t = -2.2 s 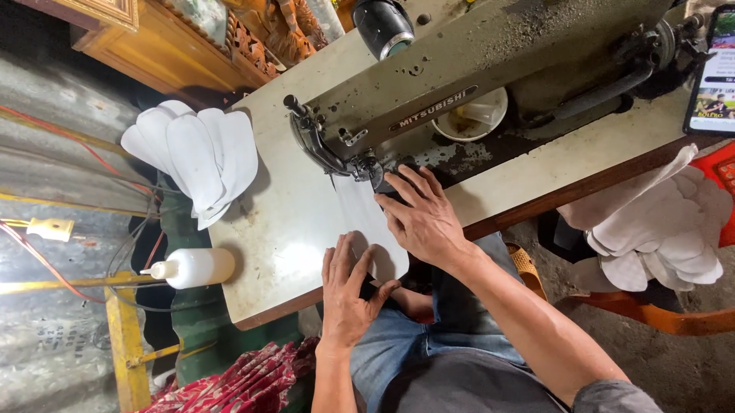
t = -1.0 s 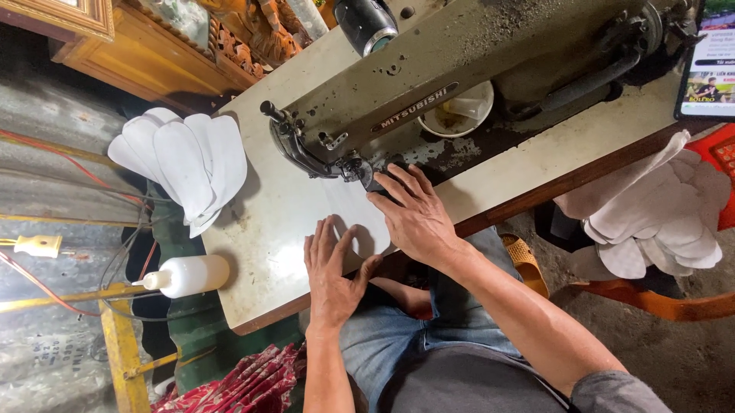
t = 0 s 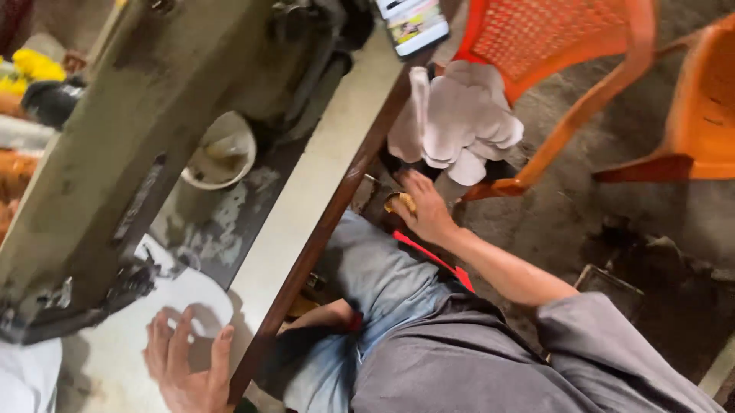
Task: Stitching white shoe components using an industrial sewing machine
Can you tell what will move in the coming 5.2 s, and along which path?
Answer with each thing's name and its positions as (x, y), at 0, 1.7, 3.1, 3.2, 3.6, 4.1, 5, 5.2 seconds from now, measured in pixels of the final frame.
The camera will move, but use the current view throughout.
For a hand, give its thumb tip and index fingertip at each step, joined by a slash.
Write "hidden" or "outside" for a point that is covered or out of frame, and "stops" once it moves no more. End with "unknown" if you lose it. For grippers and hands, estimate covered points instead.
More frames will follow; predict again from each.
white insole-shaped piece with black backing: (172, 287) (168, 289) outside outside outside (10, 290) outside outside
white insole-shaped piece with black backing: hidden (460, 147) (209, 338) (210, 337) (215, 326) (210, 321) (202, 313) (192, 316)
left hand: (229, 329)/(191, 312) (197, 294)/(159, 281) (218, 343)/(195, 322) (218, 336)/(195, 317) (187, 342)/(176, 316) (142, 308)/(136, 292) (140, 371)/(95, 384) (229, 364)/(193, 342)
right hand: (394, 201)/(399, 175) (471, 147)/(477, 135) (215, 315)/(206, 313) (211, 316)/(203, 312) (215, 306)/(202, 306) (230, 293)/(203, 306) (226, 301)/(210, 305) (224, 310)/(205, 308)

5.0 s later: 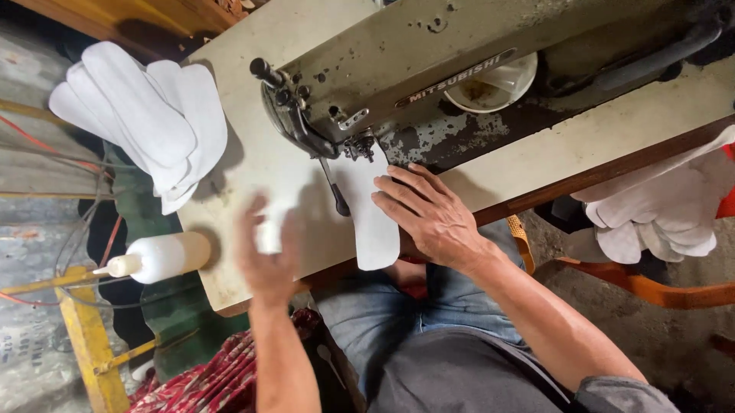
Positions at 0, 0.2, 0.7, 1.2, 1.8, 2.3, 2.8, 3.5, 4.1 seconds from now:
white insole-shaped piece with black backing: (370, 201) (363, 197) (356, 191) (358, 180) (358, 177) (376, 158) (350, 159) (354, 162) (362, 179)
left hand: (289, 207)/(262, 193) (366, 258)/(351, 219) (386, 255)/(362, 226) (379, 253)/(360, 215) (369, 236)/(356, 216) unknown
right hand: (397, 206)/(377, 199) (390, 212)/(372, 198) (383, 206)/(376, 189) (381, 223)/(375, 186) (377, 238)/(377, 192) (393, 235)/(382, 191) (393, 228)/(390, 193) (384, 220)/(384, 203) (386, 220)/(384, 195)

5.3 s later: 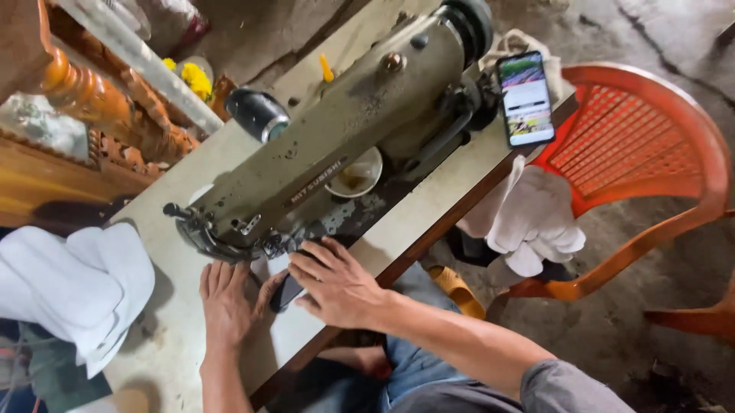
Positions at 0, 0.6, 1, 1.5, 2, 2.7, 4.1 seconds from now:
white insole-shaped piece with black backing: (243, 247) (226, 256) (217, 276) (232, 300) (271, 301) (284, 300) (276, 280)
left hand: (277, 279)/(251, 256) (282, 281)/(256, 261) (282, 289)/(250, 276) (281, 305)/(247, 288) (311, 344)/(281, 320) (322, 357)/(298, 327) (321, 323)/(281, 296)
right hand: (295, 304)/(289, 266) (288, 300)/(284, 267) (285, 298)/(283, 266) (289, 299)/(284, 264) (292, 293)/(284, 270) (299, 283)/(289, 273) (308, 278)/(296, 272)

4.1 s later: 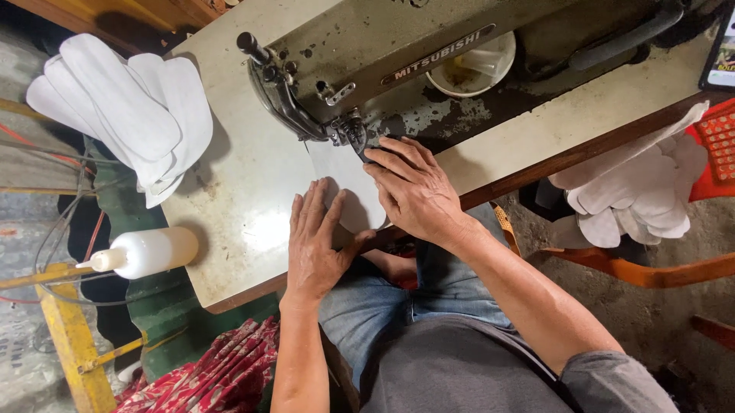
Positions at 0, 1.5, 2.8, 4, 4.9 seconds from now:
white insole-shaped piece with black backing: (342, 172) (325, 157) (299, 129) (294, 165) (305, 188)
left hand: (378, 231)/(344, 190) (348, 207)/(321, 157) (345, 184)/(321, 152) (334, 200)/(310, 177) (337, 219)/(319, 203)
right hand: (378, 180)/(367, 170) (367, 190)/(362, 178) (361, 185)/(356, 167) (351, 189)/(347, 164) (359, 185)/(353, 160)

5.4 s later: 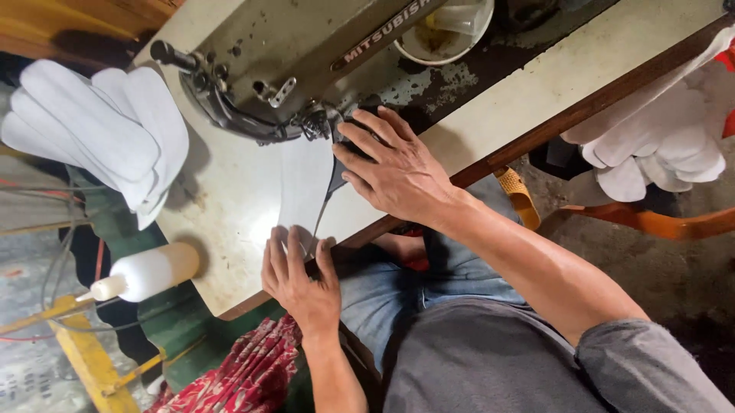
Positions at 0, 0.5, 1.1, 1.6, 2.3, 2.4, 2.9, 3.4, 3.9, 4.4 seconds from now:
white insole-shaped piece with black backing: (305, 189) (319, 192) (323, 184) (322, 179) (320, 165) (322, 165) (318, 174) (309, 178) (293, 130) (300, 143)
left hand: (325, 241)/(294, 227) (342, 265)/(328, 253) (350, 248)/(338, 240) (363, 233)/(331, 207) (365, 216)/(317, 187) (366, 217)/(314, 187) (355, 207)/(302, 183) (395, 275)/(398, 261) (419, 186)/(417, 183) (409, 205)/(397, 182)
right hand: (341, 173)/(335, 153) (347, 171)/(340, 150) (351, 170)/(341, 151) (349, 170)/(335, 153) (351, 169)/(340, 154) (352, 168)/(341, 154) (344, 171)/(334, 153) (327, 179)/(324, 160) (345, 164)/(337, 143) (339, 161)/(330, 140)

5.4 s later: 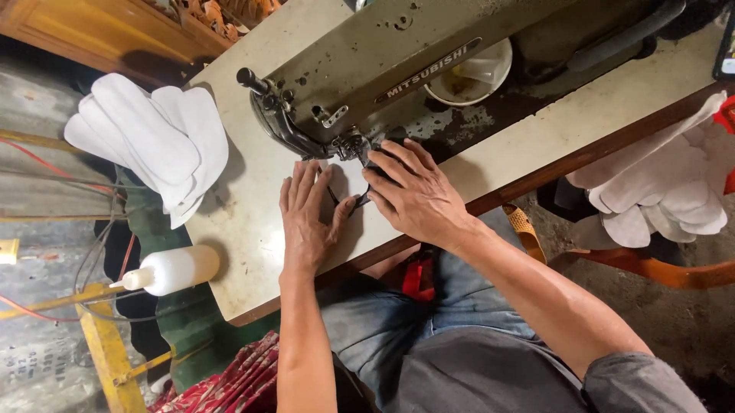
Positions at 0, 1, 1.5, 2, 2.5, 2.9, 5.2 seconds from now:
white insole-shaped piece with black backing: (333, 170) (314, 152) (292, 158) (302, 187) (359, 203) (367, 202) hidden
left hand: (355, 200)/(331, 169) (349, 182)/(329, 149) (353, 194)/(329, 164) (358, 208)/(325, 183) (398, 266)/(368, 229) (412, 269)/(386, 236) unknown
right hand: (369, 193)/(365, 176) (368, 192)/(363, 171) (369, 193)/(363, 173) (370, 193)/(362, 174) (376, 192)/(369, 174) (388, 183)/(379, 174) (677, 211)/(669, 211)

